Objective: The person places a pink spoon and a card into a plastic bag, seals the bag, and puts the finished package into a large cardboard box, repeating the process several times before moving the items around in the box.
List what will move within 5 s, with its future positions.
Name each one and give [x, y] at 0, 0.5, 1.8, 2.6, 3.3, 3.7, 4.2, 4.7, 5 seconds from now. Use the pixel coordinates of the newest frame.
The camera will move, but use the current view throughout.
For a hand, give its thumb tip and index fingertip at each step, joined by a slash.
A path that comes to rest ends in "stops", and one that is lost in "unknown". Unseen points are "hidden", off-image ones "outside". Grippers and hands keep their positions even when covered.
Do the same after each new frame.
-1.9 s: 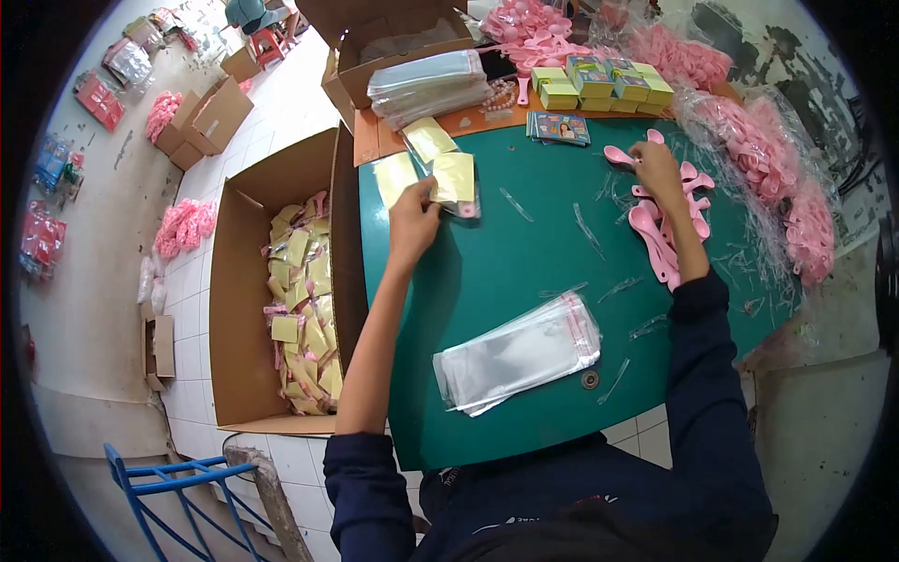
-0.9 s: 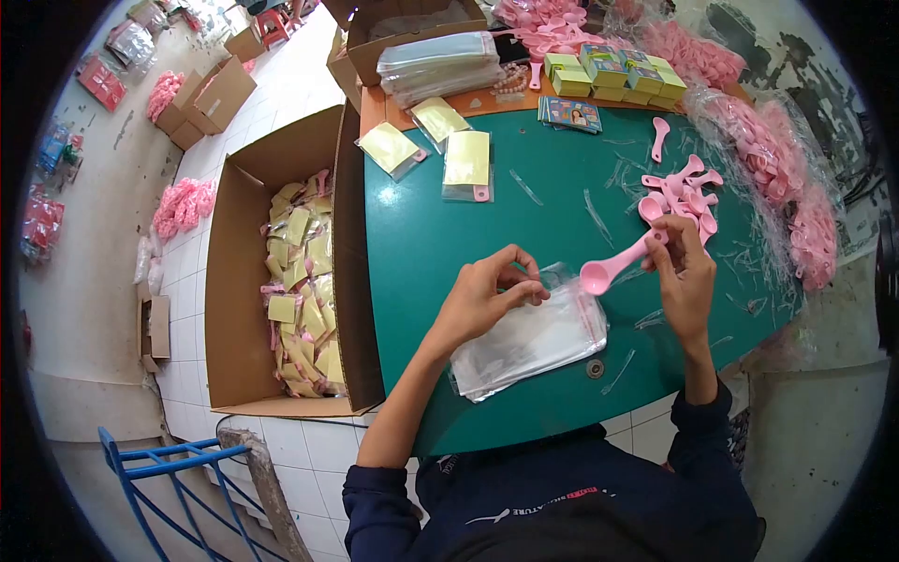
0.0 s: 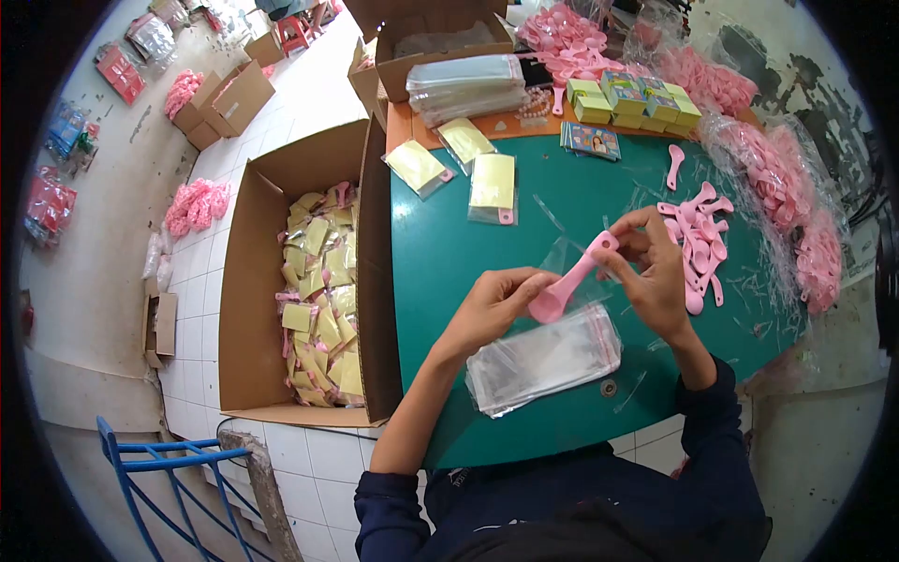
pink plastic spoon: [572, 280] [476, 273] [551, 370] [543, 370] [537, 369] [527, 372] [533, 373] [549, 416] [548, 422]
clear plastic bag: [556, 285] [480, 255] [550, 350] [525, 362] [514, 343] [510, 342] [513, 345] [521, 386] [517, 389]
picture card with yellow back: [593, 139] [592, 140] [557, 346] [522, 353] [510, 332] [509, 329] [511, 331] [520, 379] [516, 384]
left hand: [542, 273]/[556, 278] [449, 201]/[480, 206] [522, 369]/[513, 304] [503, 406]/[485, 366] [499, 419]/[482, 378] [500, 399]/[476, 359] [498, 412]/[519, 405] [513, 441]/[511, 431] [520, 444]/[512, 436]
right hand: [593, 259]/[598, 242] [606, 132]/[618, 126] [583, 344]/[606, 333] [552, 425]/[539, 389] [527, 432]/[527, 414] [537, 446]/[536, 432] [581, 393]/[586, 356] [557, 432]/[560, 420] [556, 421]/[558, 416]

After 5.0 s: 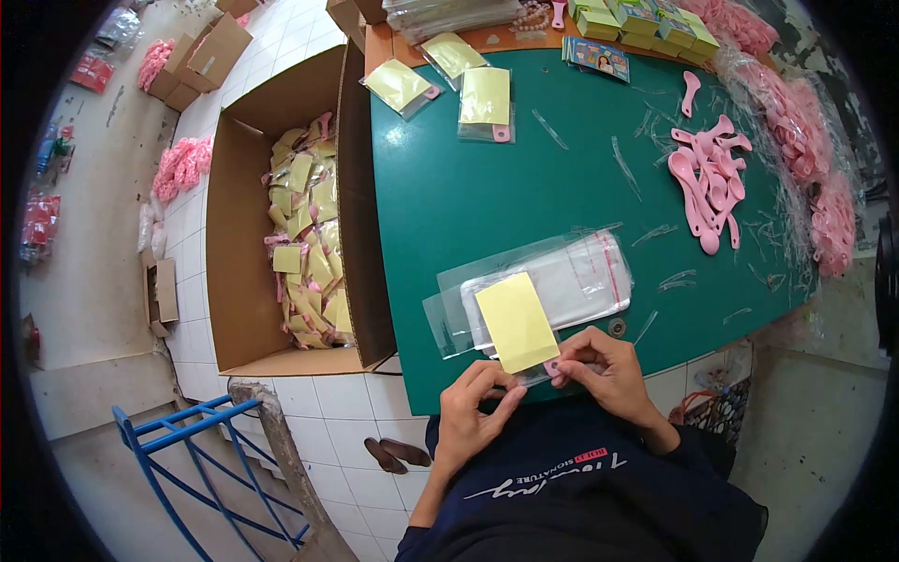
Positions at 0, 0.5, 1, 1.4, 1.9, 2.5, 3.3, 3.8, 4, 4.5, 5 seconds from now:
pink plastic spoon: [552, 367] [545, 366] [525, 156] [514, 102] stops
clear plastic bag: [518, 327] [509, 326] [482, 126] [474, 100] stops
picture card with yellow back: [517, 322] [508, 321] [477, 123] [469, 100] stops
pink plastic spoon: hidden hidden hidden [707, 220] [676, 240] [624, 253] [623, 240] [516, 336] [563, 313] [536, 244] [565, 215]
clear plastic bag: hidden hidden [553, 293] [567, 289] [564, 290] [561, 297] [611, 260] [535, 337] [569, 305] [539, 233] [574, 193]
picture card with yellow back: [598, 58] [598, 58] [598, 58] [598, 58] [598, 58] [598, 58] [598, 58] [600, 55] [615, 43] [636, 179] [648, 169]
left hand: [522, 390]/[513, 382] [511, 377]/[499, 367] [505, 230]/[452, 164] [556, 278]/[549, 247] [554, 262]/[546, 247] [553, 275]/[546, 243] [552, 236]/[570, 228] [493, 261]/[524, 255] [488, 253]/[505, 234] [534, 194]/[518, 136] [572, 158]/[562, 92]
right hand: [560, 366]/[563, 360] [550, 359]/[550, 341] [620, 161]/[617, 128] [705, 201]/[711, 197] [712, 221]/[720, 196] [664, 243]/[685, 211] [733, 113]/[724, 102] [614, 60]/[611, 44] [627, 50]/[623, 32] [676, 153]/[673, 109] [665, 157]/[659, 119]

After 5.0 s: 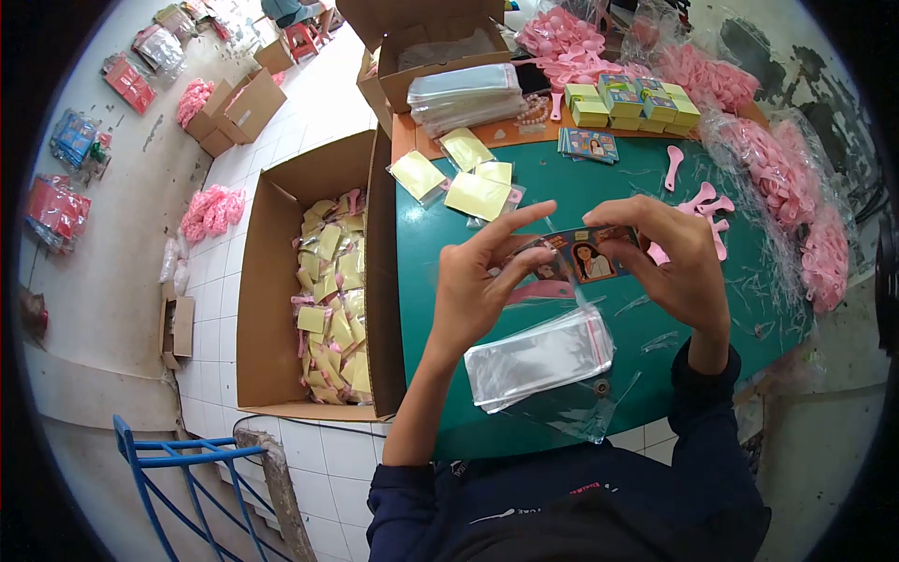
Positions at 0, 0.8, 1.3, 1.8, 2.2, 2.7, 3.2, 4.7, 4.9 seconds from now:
pink plastic spoon: [537, 292] [529, 285] [523, 306] [530, 293] [549, 258] [535, 245] [531, 342] [534, 389] [537, 401]
clear plastic bag: [531, 277] [520, 270] [527, 284] [532, 276] [550, 243] [543, 227] [510, 314] [513, 360] [514, 373]
picture card with yellow back: [579, 257] [568, 261] [559, 272] [550, 257] [545, 235] [527, 220] [506, 303] [512, 347] [512, 361]
left hand: [541, 249]/[536, 199] [552, 240]/[535, 200] [559, 249]/[529, 199] [507, 265]/[507, 256] [507, 248]/[491, 207] [494, 231]/[490, 208] [488, 350]/[482, 319] [498, 420]/[515, 407] [506, 431]/[503, 418]
right hand: [607, 243]/[596, 217] [570, 269]/[563, 230] [561, 277]/[555, 252] [573, 258]/[569, 247] [572, 225]/[581, 221] [571, 227]/[563, 217] [551, 359]/[541, 331] [541, 404]/[538, 385] [549, 415]/[548, 401]

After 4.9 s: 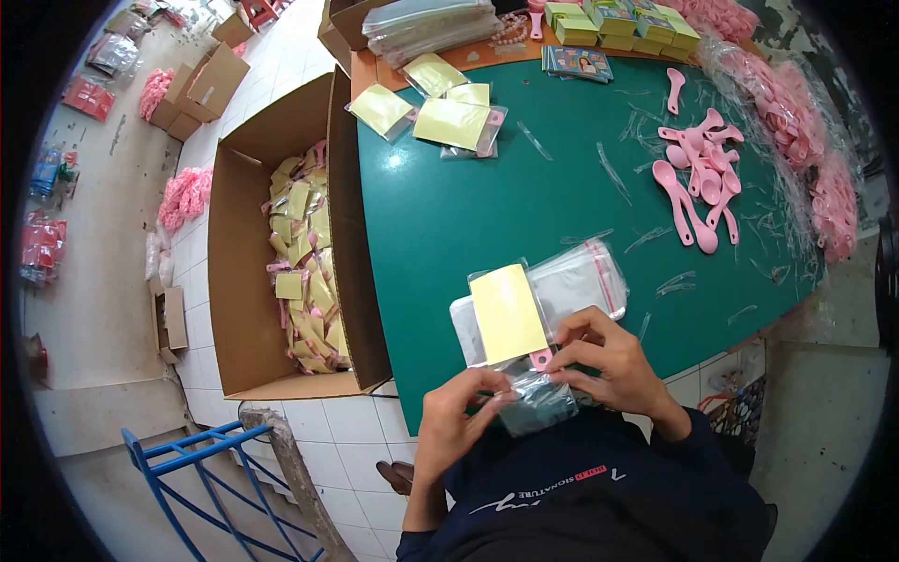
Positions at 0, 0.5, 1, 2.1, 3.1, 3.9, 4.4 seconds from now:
pink plastic spoon: [541, 358] [543, 359] [544, 362] [474, 167] stops
clear plastic bag: [511, 327] [511, 322] [509, 321] [438, 164] stops
picture card with yellow back: [507, 313] [509, 315] [508, 316] [431, 160] stops
pink plastic spoon: [695, 218] [695, 218] [695, 218] [691, 211] [598, 266] [514, 258] [496, 249]
clear plastic bag: [556, 292] [556, 292] [556, 292] [555, 304] [542, 303] [511, 255] [483, 225]
left hand: [506, 399]/[501, 384] [511, 384]/[502, 379] [500, 378]/[486, 356] [578, 305]/[575, 290] [556, 287]/[555, 251] [485, 257]/[528, 234] [463, 222]/[516, 208]
right hand: [557, 380]/[555, 362] [556, 365]/[558, 355] [553, 351]/[549, 328] [696, 223]/[702, 216] [650, 240]/[648, 230] [587, 48]/[605, 55] [594, 56]/[589, 51]

